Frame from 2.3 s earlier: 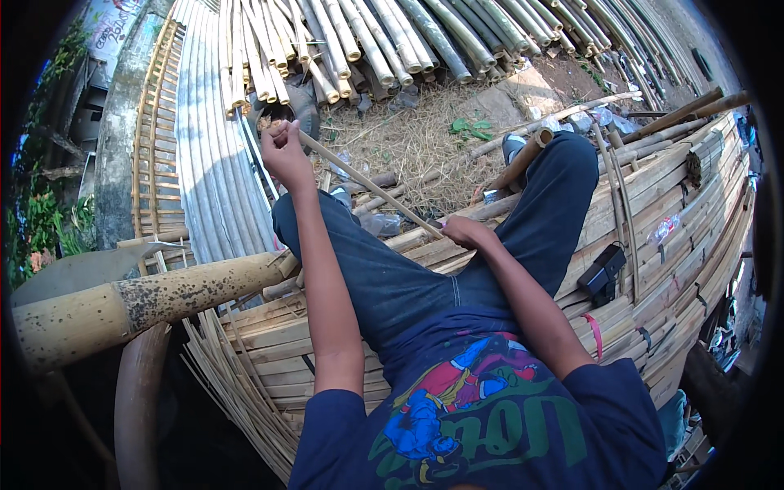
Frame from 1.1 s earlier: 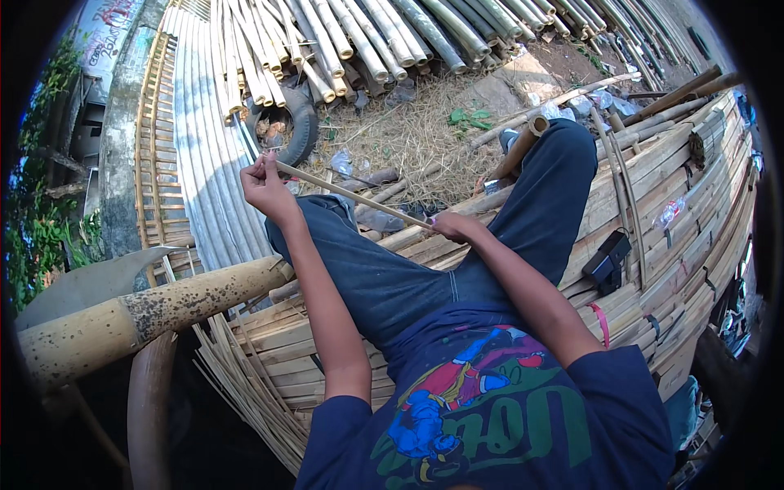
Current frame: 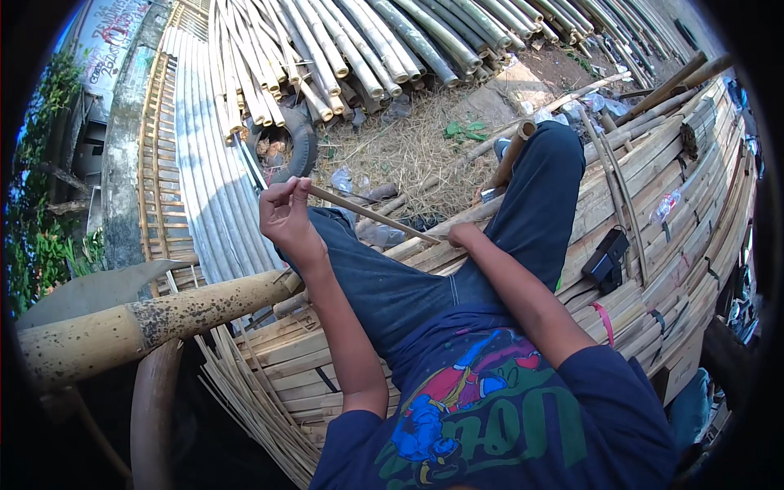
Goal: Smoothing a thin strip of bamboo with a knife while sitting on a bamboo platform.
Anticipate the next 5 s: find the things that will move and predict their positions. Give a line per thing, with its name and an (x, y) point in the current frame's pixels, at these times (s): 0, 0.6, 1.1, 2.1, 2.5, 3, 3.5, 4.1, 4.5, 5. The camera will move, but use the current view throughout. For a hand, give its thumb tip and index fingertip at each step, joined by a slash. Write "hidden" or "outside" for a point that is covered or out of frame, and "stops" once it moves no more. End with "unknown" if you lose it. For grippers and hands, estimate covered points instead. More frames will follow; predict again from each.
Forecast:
thin bamboo strip: (374, 216) (393, 232) (365, 206) (382, 176) (382, 189) (370, 187) (379, 192) (399, 206) (385, 190) (391, 191)
knife with pink handle: hidden (442, 139) (402, 94) (393, 117) (406, 87) (397, 102) (376, 153) (452, 65) (386, 126) (422, 64)
left hand: (299, 177)/(289, 180) (292, 311)/(322, 257) (365, 266)/(387, 277) (376, 231)/(383, 263) (375, 249)/(379, 280) (363, 243)/(368, 272) (373, 243)/(375, 271) (385, 257)/(386, 287) (378, 241)/(384, 272) (378, 248)/(382, 278)
right hand: (451, 235)/(453, 236) (424, 149)/(434, 149) (397, 105)/(407, 109) (398, 111)/(407, 109) (407, 94)/(415, 99) (401, 107)/(410, 108) (389, 131)/(399, 129) (446, 66)/(450, 76) (401, 112)/(408, 112) (411, 64)/(411, 77)

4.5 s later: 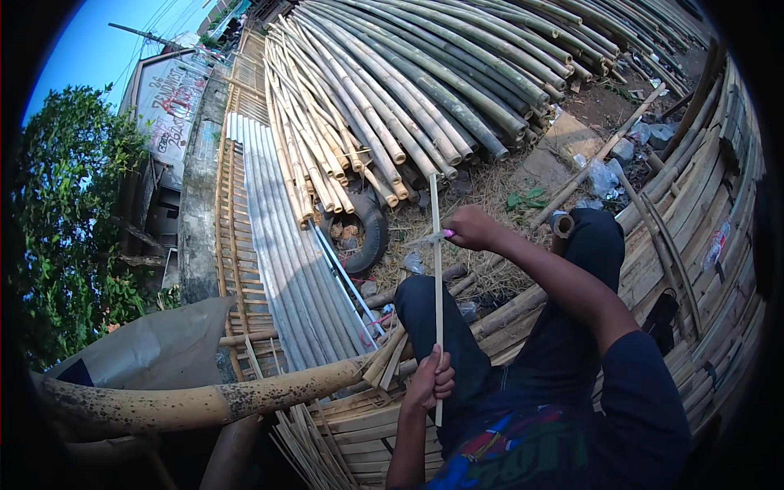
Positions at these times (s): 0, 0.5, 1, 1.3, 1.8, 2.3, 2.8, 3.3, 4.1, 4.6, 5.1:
thin bamboo strip: (439, 299) (444, 299) (440, 300) (437, 300) (436, 298) (450, 302) (428, 299) (435, 289) (439, 287) (426, 286) (425, 280)
knife with pink handle: (439, 235) (461, 174) (492, 152) (454, 185) (463, 178) (478, 165) (442, 206) (475, 171) (453, 185) (467, 176) (470, 173)
right hand: (450, 220)/(458, 218) (450, 177)/(454, 188) (475, 153)/(477, 158) (449, 196)/(449, 201) (452, 188)/(455, 186) (459, 177)/(458, 177) (449, 212)/(456, 212) (464, 178)/(472, 185) (441, 196)/(445, 198) (460, 179)/(461, 174) (455, 189)/(453, 186)

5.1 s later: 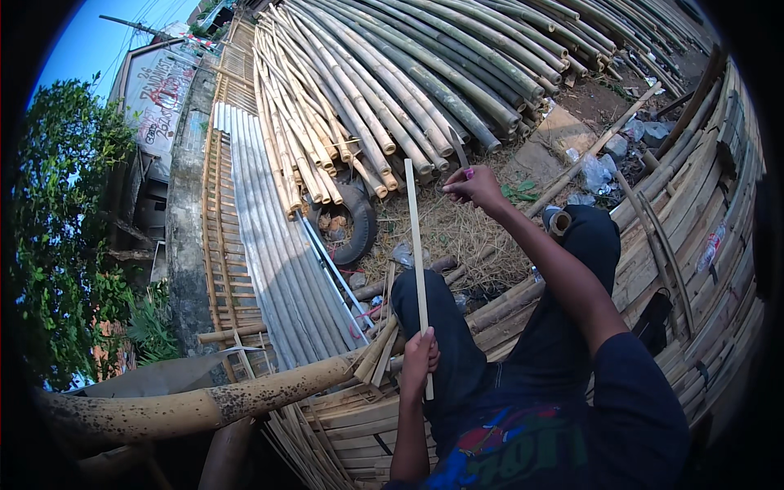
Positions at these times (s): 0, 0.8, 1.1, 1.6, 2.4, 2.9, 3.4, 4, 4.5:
thin bamboo strip: (419, 277) (418, 267) (388, 274) (403, 255) (420, 230) (420, 211) (412, 234) (413, 238) (417, 246)
knife with pink handle: (466, 167) (454, 169) (426, 206) (443, 196) (442, 204) (430, 222) (423, 246) (437, 215) (437, 216)
right hand: (450, 183)/(448, 180) (459, 184)/(466, 175) (441, 215)/(449, 205) (443, 215)/(455, 207) (445, 205)/(454, 204) (421, 230)/(432, 239) (433, 249)/(439, 242) (442, 222)/(450, 225) (440, 226)/(449, 227)

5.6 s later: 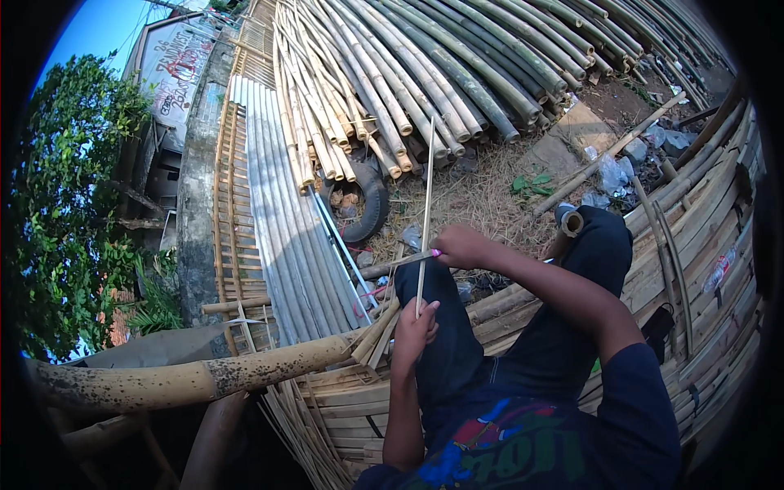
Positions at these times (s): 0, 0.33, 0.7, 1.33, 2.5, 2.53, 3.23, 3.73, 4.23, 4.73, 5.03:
thin bamboo strip: (425, 240) (428, 229) (430, 230) (426, 202) (425, 229) (426, 231) (422, 251) (436, 282) (442, 234) (415, 219) (422, 214)
knife with pink handle: (426, 255) (467, 179) (437, 208) (433, 211) (427, 250) (436, 224) (435, 230) (486, 161) (450, 191) (429, 233) (421, 271)
left hand: (437, 301)/(425, 312) (436, 306)/(423, 316) (436, 292)/(431, 307) (425, 271)/(438, 279) (421, 282)/(432, 296) (423, 284)/(434, 298) (417, 311)/(427, 326) (409, 368)/(417, 382) (431, 308)/(446, 321) (409, 280)/(418, 299) (416, 277)/(421, 295)
right hand: (437, 249)/(444, 246) (463, 189)/(471, 194) (435, 217)/(436, 230) (423, 216)/(432, 226) (443, 225)/(452, 225) (449, 213)/(458, 214) (456, 207)/(464, 209) (491, 163)/(498, 171) (434, 201)/(444, 214) (437, 234)/(446, 234) (433, 259)/(439, 254)

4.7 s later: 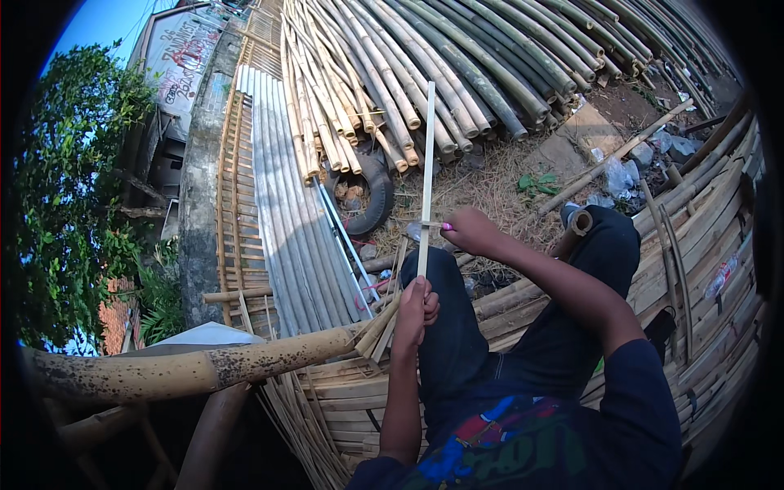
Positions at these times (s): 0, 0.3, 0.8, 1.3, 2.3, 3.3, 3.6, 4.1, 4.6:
thin bamboo strip: (426, 211) (433, 206) (423, 231) (442, 187) (424, 199) (443, 130) (454, 98) (457, 127) (457, 138)
knife with pink handle: (439, 225) (430, 264) (486, 160) (446, 192) (426, 254) (462, 140) (479, 113) (464, 177) (460, 173)
left hand: (418, 272)/(426, 291) (426, 269)/(429, 287) (419, 291)/(426, 309) (439, 273)/(450, 274) (426, 258)/(430, 270) (442, 222)/(451, 236) (450, 173)/(451, 188) (449, 189)/(448, 197) (451, 191)/(448, 198)
right hand: (446, 227)/(455, 227) (442, 252)/(448, 248) (475, 159)/(484, 174) (438, 201)/(446, 214) (437, 240)/(447, 238) (442, 156)/(456, 159) (468, 123)/(478, 135) (463, 174)/(474, 176) (462, 174)/(475, 178)

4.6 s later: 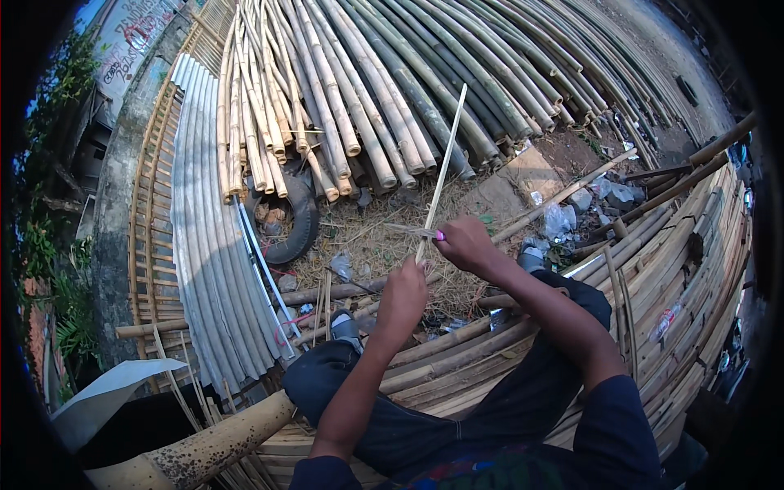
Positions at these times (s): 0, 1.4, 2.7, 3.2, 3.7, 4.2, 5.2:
thin bamboo strip: (437, 196) (432, 171) (425, 170) (430, 178) (424, 174) (435, 183) (463, 232)
knife with pink handle: (431, 234) (422, 248) (427, 247) (431, 243) (427, 236) (442, 214) (476, 181)
left hand: (424, 261)/(417, 266) (426, 247)/(426, 266) (418, 254)/(417, 267) (422, 258)/(419, 270) (425, 260)/(420, 273) (433, 253)/(431, 280) (446, 310)/(439, 337)
right hand: (435, 237)/(447, 241) (437, 234)/(446, 235) (437, 243)/(447, 241) (436, 233)/(445, 232) (438, 226)/(449, 228) (449, 215)/(460, 217) (478, 182)/(484, 185)

